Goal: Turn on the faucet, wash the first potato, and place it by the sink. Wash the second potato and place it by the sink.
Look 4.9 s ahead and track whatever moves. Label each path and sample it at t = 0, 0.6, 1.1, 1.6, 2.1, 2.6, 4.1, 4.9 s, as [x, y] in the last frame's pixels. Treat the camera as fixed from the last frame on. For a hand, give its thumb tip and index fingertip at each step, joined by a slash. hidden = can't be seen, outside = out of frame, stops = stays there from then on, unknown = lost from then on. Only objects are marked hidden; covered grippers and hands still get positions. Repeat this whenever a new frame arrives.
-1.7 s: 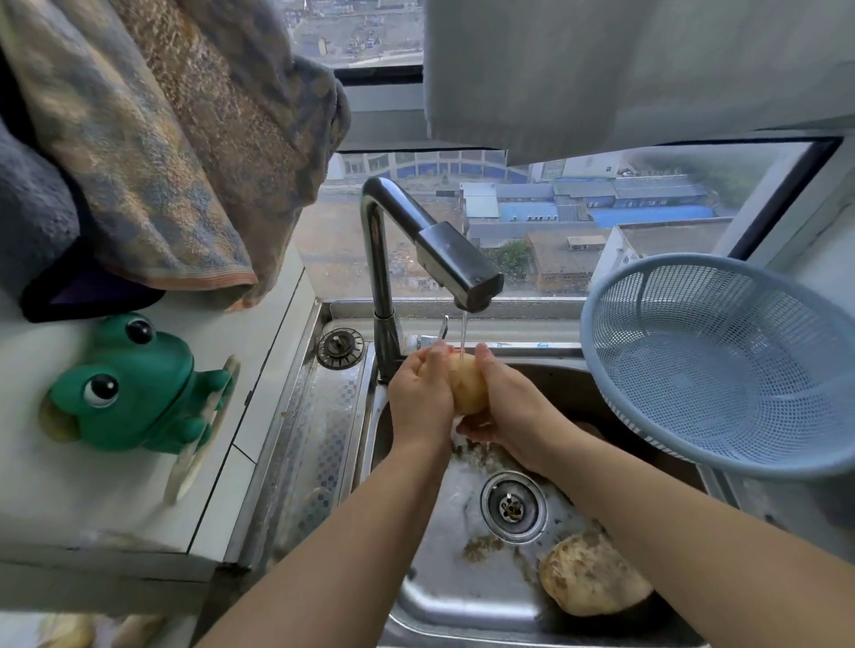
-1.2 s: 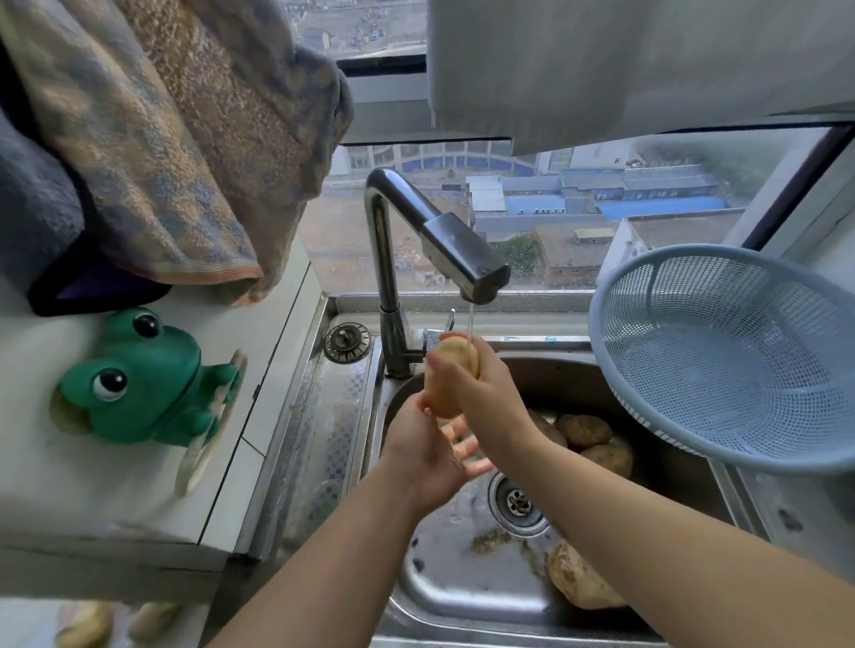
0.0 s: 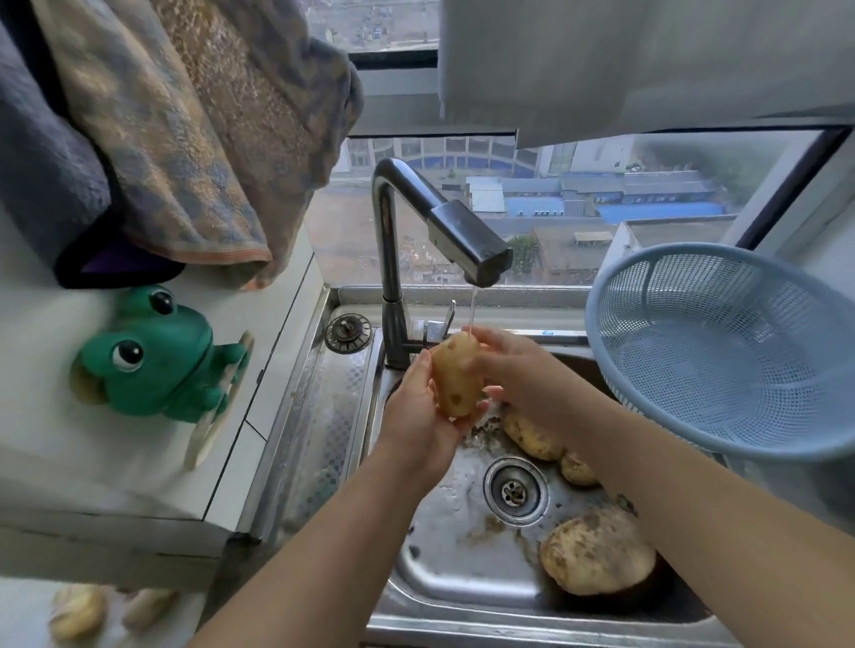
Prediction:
small yellow potato: [457, 374] [465, 502] [330, 401] stops
large oblong potato: [532, 432] [532, 432] [532, 432] [532, 432] [532, 432] [519, 426] [429, 445] [471, 404]
left hand: [434, 351]/[464, 346] [432, 469]/[441, 452] [305, 436]/[313, 427] [323, 429]/[331, 421] [462, 425]/[470, 419] [460, 424]/[474, 420] [439, 408]/[427, 411] [451, 348]/[477, 362]
right hand: [452, 362]/[444, 341] [457, 522]/[451, 466] [316, 412]/[337, 372] [335, 434]/[347, 385] [533, 460]/[547, 429] [512, 447]/[524, 397] [431, 346]/[436, 391] [462, 338]/[447, 351]

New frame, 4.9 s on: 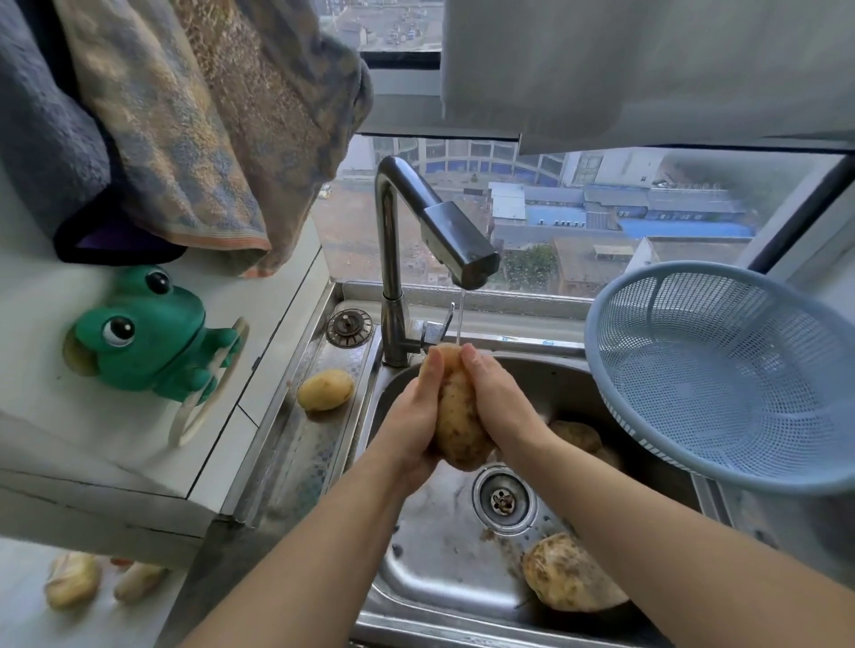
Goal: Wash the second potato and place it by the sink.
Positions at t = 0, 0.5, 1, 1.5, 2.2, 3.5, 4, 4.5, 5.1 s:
large oblong potato: [458, 408] [445, 407] [467, 402] [463, 397] [470, 387] [468, 386] [483, 387] [477, 384] [482, 394]
left hand: [441, 349]/[469, 366] [406, 339]/[449, 360] [446, 348]/[479, 370] [479, 365]/[469, 365] [467, 370]/[474, 375] [434, 342]/[455, 360] [459, 335]/[461, 355] [438, 357]/[458, 363] [476, 344]/[464, 347]
right hand: [455, 341]/[440, 353] [421, 323]/[412, 354] [434, 354]/[440, 342] [489, 329]/[462, 338] [514, 327]/[491, 322] [455, 388]/[472, 350] [473, 375]/[486, 348] [460, 415]/[472, 347] [475, 365]/[470, 381]

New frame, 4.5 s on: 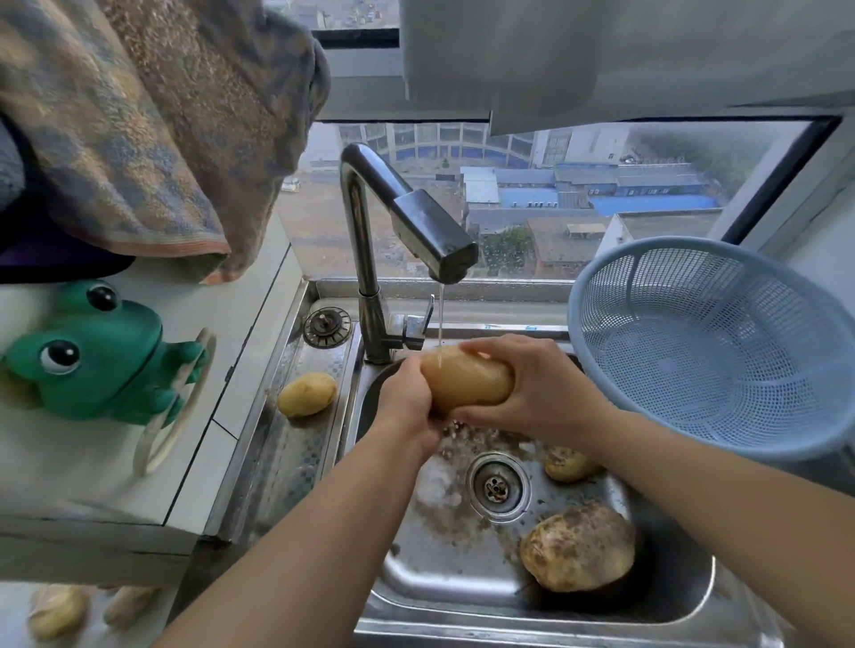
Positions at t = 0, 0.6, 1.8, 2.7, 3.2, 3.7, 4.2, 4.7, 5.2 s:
left hand: [421, 352]/[442, 357] [460, 338]/[447, 341] [424, 344]/[440, 340] [416, 340]/[440, 339] [431, 335]/[438, 343] [423, 331]/[442, 338] [436, 339]/[443, 348] [428, 343]/[454, 333] [434, 311]/[462, 319]
right hand: [449, 413]/[455, 341] [460, 359]/[456, 376] [450, 393]/[464, 352] [446, 373]/[467, 345] [442, 378]/[466, 337] [445, 380]/[466, 332] [455, 421]/[448, 346] [488, 404]/[466, 352] [459, 370]/[460, 352]

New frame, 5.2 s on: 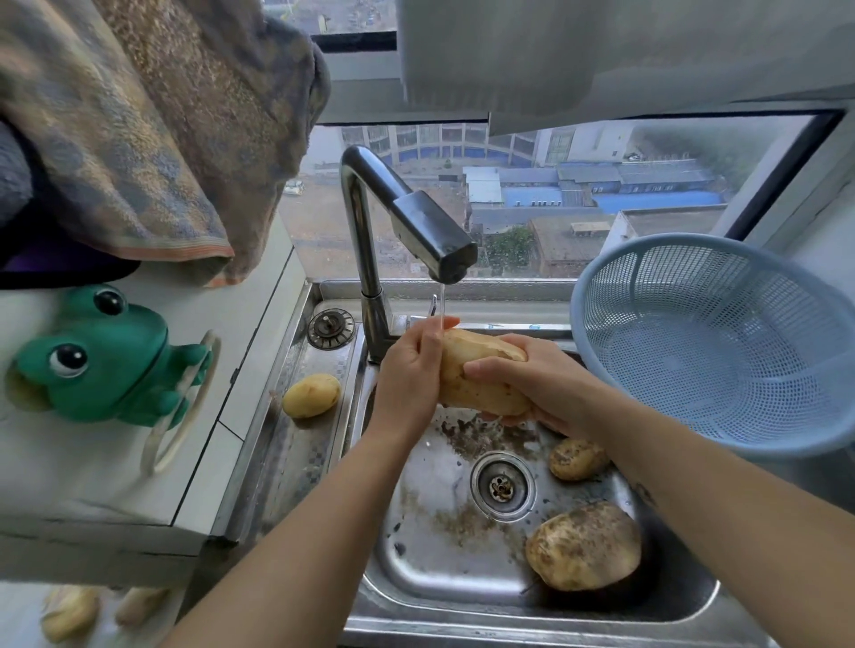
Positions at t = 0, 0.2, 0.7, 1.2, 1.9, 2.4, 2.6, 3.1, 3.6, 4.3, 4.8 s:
large oblong potato: [478, 373] [476, 377] [465, 380] [467, 372] [460, 368] [457, 366] [460, 377] [467, 385] stops
left hand: [436, 311]/[463, 318] [473, 348]/[454, 315] [438, 351]/[444, 323] [463, 384]/[452, 321] [471, 373]/[449, 316] [439, 327]/[439, 320] [423, 323]/[444, 328] [448, 334]/[450, 335] [455, 348]/[453, 323] [428, 339]/[447, 331] [449, 333]/[450, 332]
right hand: [461, 369]/[462, 351] [467, 342]/[457, 363] [473, 328]/[461, 363] [480, 321]/[466, 352] [469, 311]/[456, 344] [470, 327]/[454, 356] [473, 340]/[459, 357] [480, 347]/[464, 362] [485, 340]/[468, 354] [489, 344]/[466, 352] [478, 336]/[464, 347]

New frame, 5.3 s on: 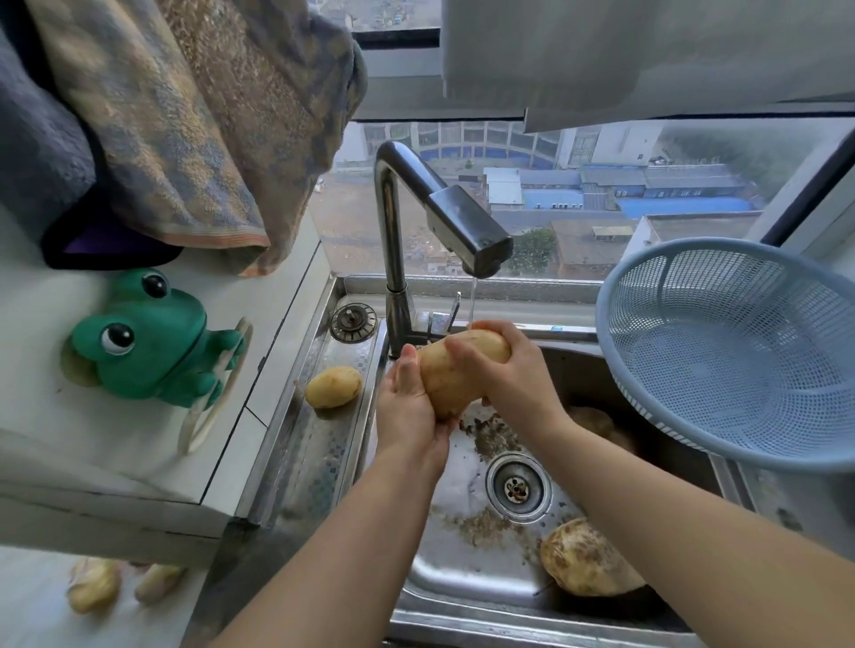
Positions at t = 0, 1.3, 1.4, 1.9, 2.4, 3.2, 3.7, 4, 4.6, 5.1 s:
large oblong potato: [460, 370] [454, 352] [453, 353] [469, 367] [454, 387] [458, 381] [458, 393] [454, 396] [470, 382] [461, 376]
left hand: [411, 344]/[426, 352] [427, 313]/[423, 308] [416, 314]/[418, 310] [471, 358]/[449, 329] [424, 357]/[447, 367] [434, 355]/[467, 369] [438, 371]/[484, 391] [431, 373]/[468, 395] [467, 354]/[469, 360] [434, 342]/[465, 361]
right hand: [446, 340]/[462, 325] [460, 354]/[453, 317] [474, 371]/[451, 316] [486, 315]/[474, 328] [460, 329]/[448, 337] [425, 379]/[442, 319] [461, 319]/[439, 332] [470, 331]/[450, 325] [480, 306]/[464, 330] [447, 370]/[442, 324]

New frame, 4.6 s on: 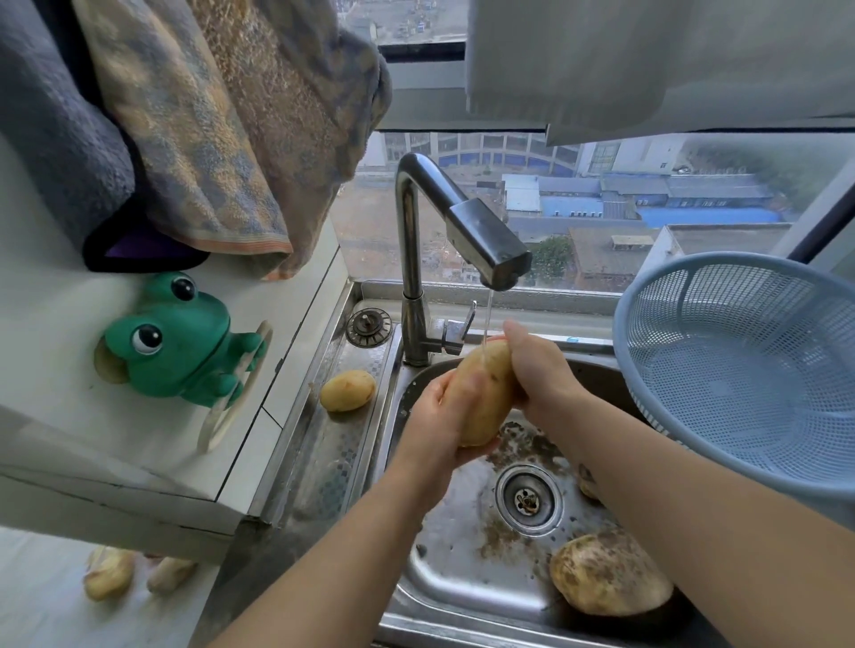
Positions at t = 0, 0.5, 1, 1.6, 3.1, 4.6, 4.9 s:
large oblong potato: [484, 391] [474, 386] [480, 378] [481, 377] [487, 361] [528, 359] [524, 361]
left hand: [482, 364]/[483, 369] [449, 351]/[479, 371] [456, 344]/[483, 356] [462, 341]/[484, 355] [452, 329]/[484, 346] [483, 292]/[495, 295] [509, 332]/[487, 298]
right hand: [496, 316]/[479, 339] [461, 379]/[457, 333] [459, 358]/[467, 323] [472, 332]/[474, 318] [469, 383]/[485, 302] [518, 326]/[506, 345] [525, 324]/[513, 358]

